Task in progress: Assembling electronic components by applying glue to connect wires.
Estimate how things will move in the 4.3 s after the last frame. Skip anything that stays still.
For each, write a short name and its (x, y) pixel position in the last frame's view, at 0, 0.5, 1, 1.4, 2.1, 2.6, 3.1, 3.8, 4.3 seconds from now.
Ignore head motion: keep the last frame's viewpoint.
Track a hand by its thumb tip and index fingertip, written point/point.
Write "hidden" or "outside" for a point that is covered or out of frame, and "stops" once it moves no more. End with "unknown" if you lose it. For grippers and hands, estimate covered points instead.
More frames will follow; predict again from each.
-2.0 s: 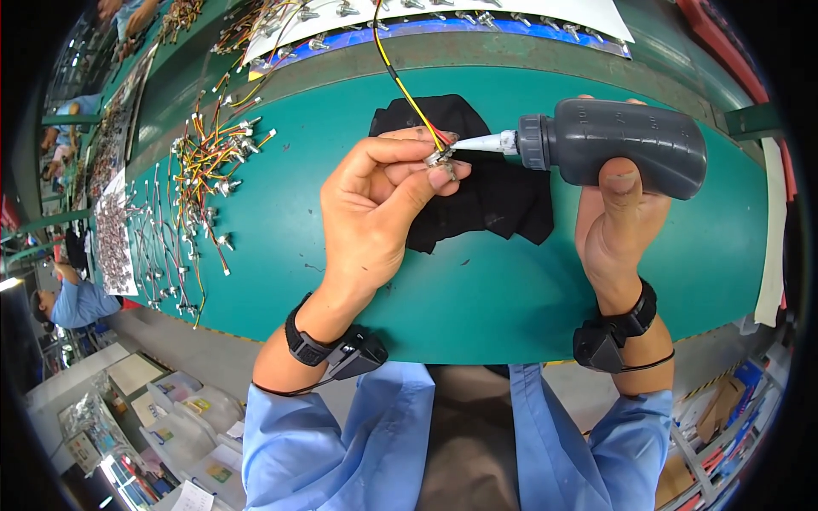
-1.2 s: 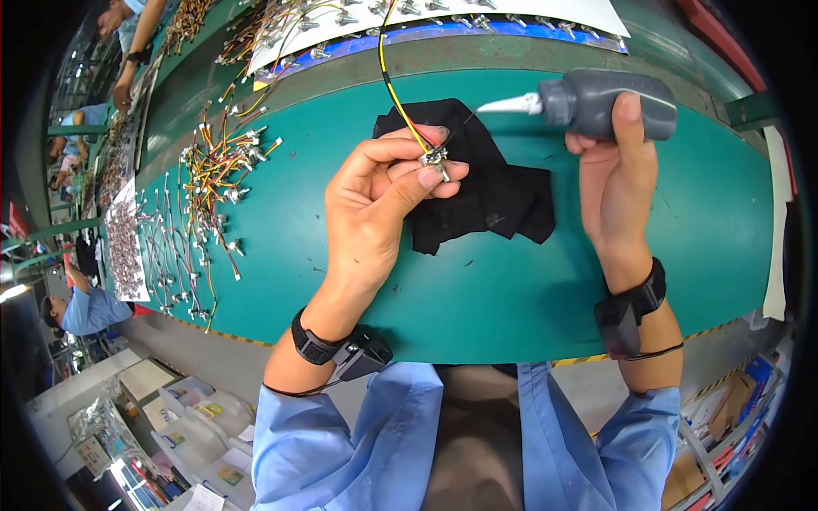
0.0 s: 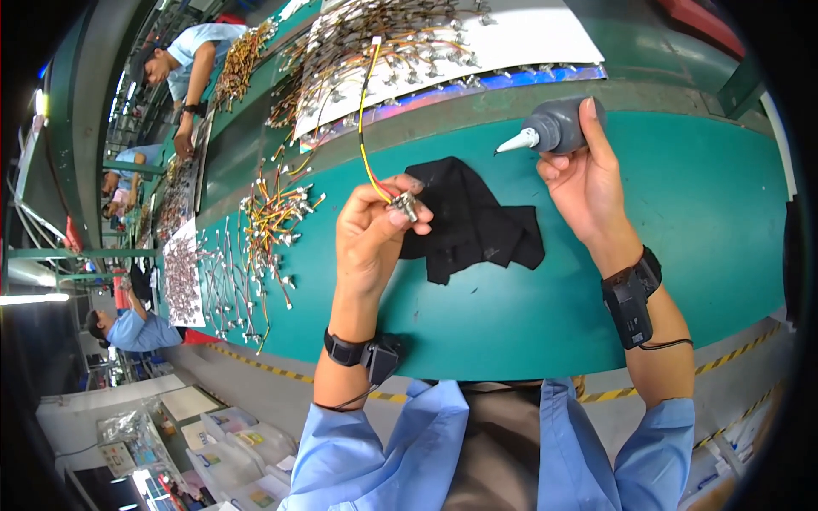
dark grey glue bottle with white nozzle: (560, 126) (531, 144) (529, 146) (536, 139) (595, 94) (596, 84) (574, 100) (598, 110) (619, 111)
metal potentiometer with yellow, red and black wires: (392, 198) (417, 200) (419, 201) (420, 190) (395, 12) (475, 16) hidden hidden hidden
left hand: (399, 211)/(396, 192) (422, 215)/(422, 195) (425, 216)/(424, 193) (424, 205)/(425, 184) (405, 21)/(391, 25) (482, 20)/(466, 20) (323, 179)/(325, 179) (271, 270)/(262, 268) (283, 235)/(278, 241)
right hand: (594, 103)/(560, 114) (562, 122)/(523, 142) (557, 123)/(521, 142) (562, 115)/(528, 131) (627, 81)/(597, 84) (625, 73)/(599, 76) (607, 88)/(579, 89) (624, 98)/(591, 91) (641, 103)/(610, 95)

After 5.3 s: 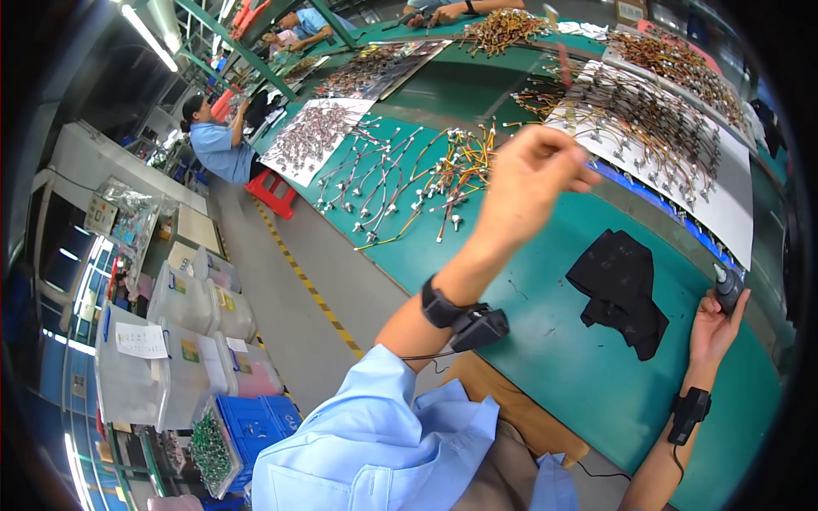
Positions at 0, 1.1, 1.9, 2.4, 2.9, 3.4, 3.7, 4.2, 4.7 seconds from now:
dark grey glue bottle with white nozzle: (727, 290) (712, 279) (705, 278) (704, 275) (704, 275) (705, 275) (705, 274) (705, 275) (714, 263)
metal potentiometer with yellow, red and black wires: (570, 128) (640, 243) (638, 242) (638, 243) (638, 243) (638, 243) (638, 241) (637, 241) (638, 226)
left hand: (580, 151)/(577, 151) (632, 257)/(638, 244) (630, 255)/(636, 244) (630, 256)/(636, 245) (629, 257)/(635, 246) (630, 256)/(635, 243) (631, 255)/(635, 243) (630, 254)/(634, 242) (635, 241)/(638, 227)
right hand: (743, 292)/(731, 280) (734, 286)/(718, 269) (710, 285)/(714, 265) (708, 278)/(705, 269) (708, 278)/(705, 269) (708, 277)/(704, 269) (709, 279)/(706, 265) (709, 279)/(705, 267) (732, 265)/(716, 258)

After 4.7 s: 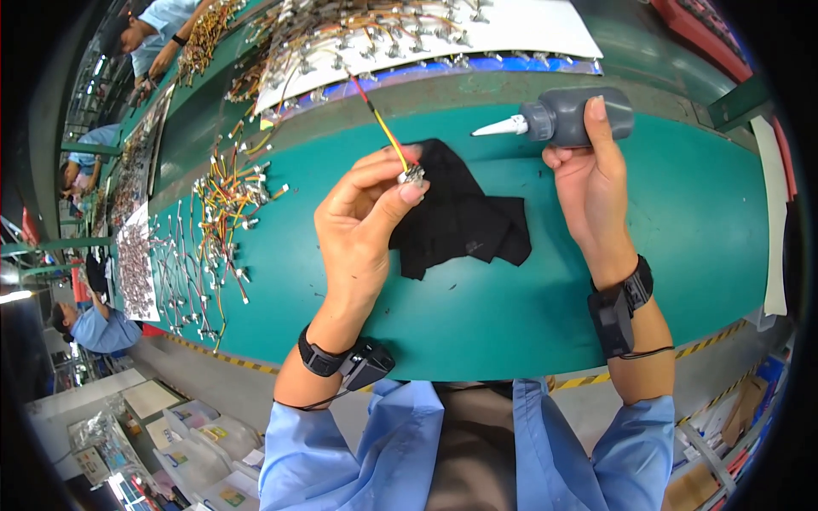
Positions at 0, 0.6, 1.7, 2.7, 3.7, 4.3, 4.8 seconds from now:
dark grey glue bottle with white nozzle: (571, 118) (596, 99) (590, 100) (617, 115) (589, 99) (665, 137) (595, 100)
metal potentiometer with yellow, red and black wires: (405, 164) (392, 25) hidden hidden hidden hidden hidden
metal potentiometer with yellow, red and black wires: hidden hidden hidden hidden (200, 249) (377, 199) (353, 202)
left hand: (415, 189)/(408, 164) (389, 39)/(381, 37) (339, 116)/(327, 116) (229, 257)/(217, 247) (212, 252)/(197, 243) (420, 256)/(410, 238) (356, 228)/(342, 201)
right hand: (606, 106)/(570, 107) (629, 92)/(599, 92) (624, 95)/(598, 94) (645, 110)/(609, 97) (620, 92)/(593, 88) (685, 133)/(667, 127) (625, 92)/(600, 92)

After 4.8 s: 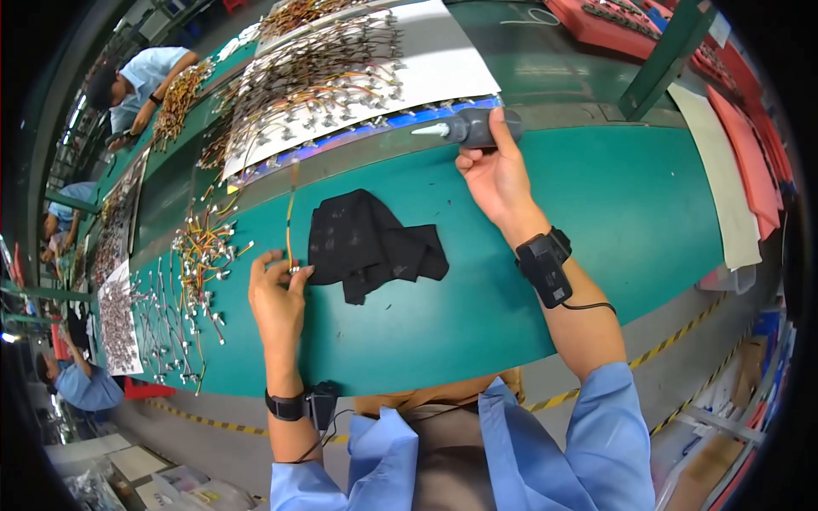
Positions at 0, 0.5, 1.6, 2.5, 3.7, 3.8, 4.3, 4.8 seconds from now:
dark grey glue bottle with white nozzle: (476, 128) (465, 137) (442, 187) (429, 202) (429, 199) (427, 199) (426, 193) (425, 187)
metal potentiometer with yellow, red and black wires: (291, 255) (285, 196) (330, 235) stops
left hand: (296, 277)/(282, 255) (284, 209)/(297, 205) (335, 255)/(337, 234) (340, 259)/(336, 242) (341, 258)/(338, 239) stops
right hand: (500, 112)/(480, 119) (491, 121)/(469, 129) (466, 185)/(444, 149) (432, 219)/(441, 157) (425, 218)/(440, 157) (424, 217)/(437, 158) unknown

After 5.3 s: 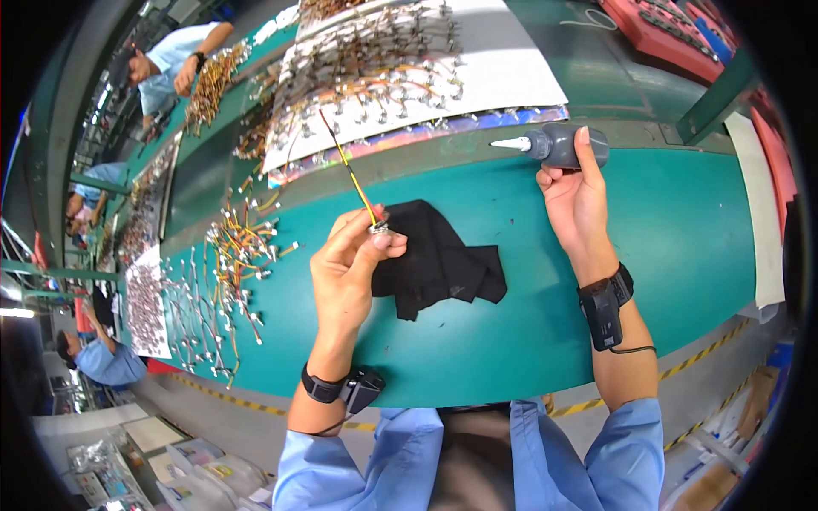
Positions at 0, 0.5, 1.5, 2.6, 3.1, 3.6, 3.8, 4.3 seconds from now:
dark grey glue bottle with white nozzle: (560, 146) (589, 129) (578, 144) (608, 165) (610, 173) (618, 171) (621, 175) (623, 177)
metal potentiometer with yellow, red and black wires: (374, 217) (391, 15) outside hidden hidden hidden hidden hidden
left hand: (384, 238)/(385, 210) (391, 7)/(383, 7) outside (307, 364)/(316, 352) (298, 365)/(306, 352) (258, 326)/(244, 320) (262, 329)/(248, 322) (265, 332)/(249, 327)
right hand: (588, 133)/(567, 137) (612, 121)/(592, 123) (601, 136)/(575, 129) (638, 160)/(599, 151) (638, 173)/(601, 160) (640, 173)/(595, 159) (642, 177)/(594, 159) (640, 188)/(588, 163)

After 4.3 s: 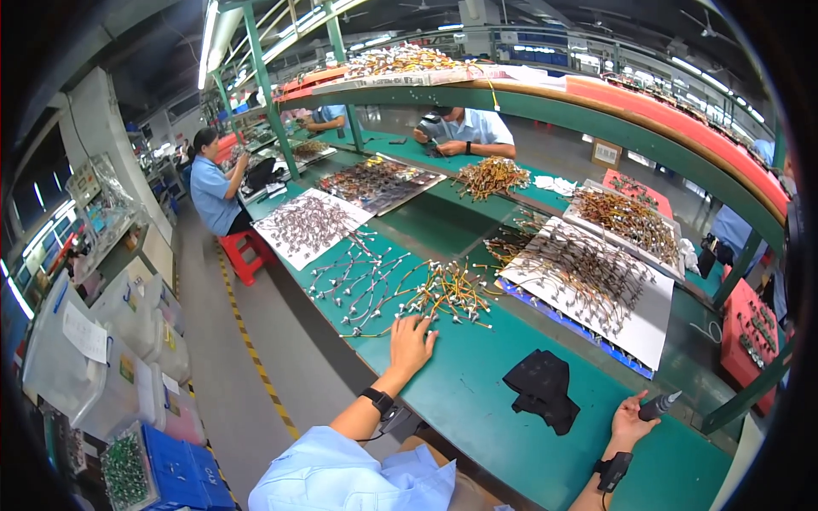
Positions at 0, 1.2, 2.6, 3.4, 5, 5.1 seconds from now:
dark grey glue bottle with white nozzle: (656, 408) (652, 394) (622, 373) (614, 372) hidden hidden
metal potentiometer with yellow, red and black wires: hidden (417, 282) (550, 344) (556, 358) stops
left hand: (433, 332)/(429, 320) (414, 280)/(420, 276) (554, 349)/(555, 351) (552, 364)/(557, 358) stops
right hand: (661, 419)/(644, 390) (661, 398)/(650, 383) (644, 371)/(628, 361) (624, 373)/(624, 358) unknown

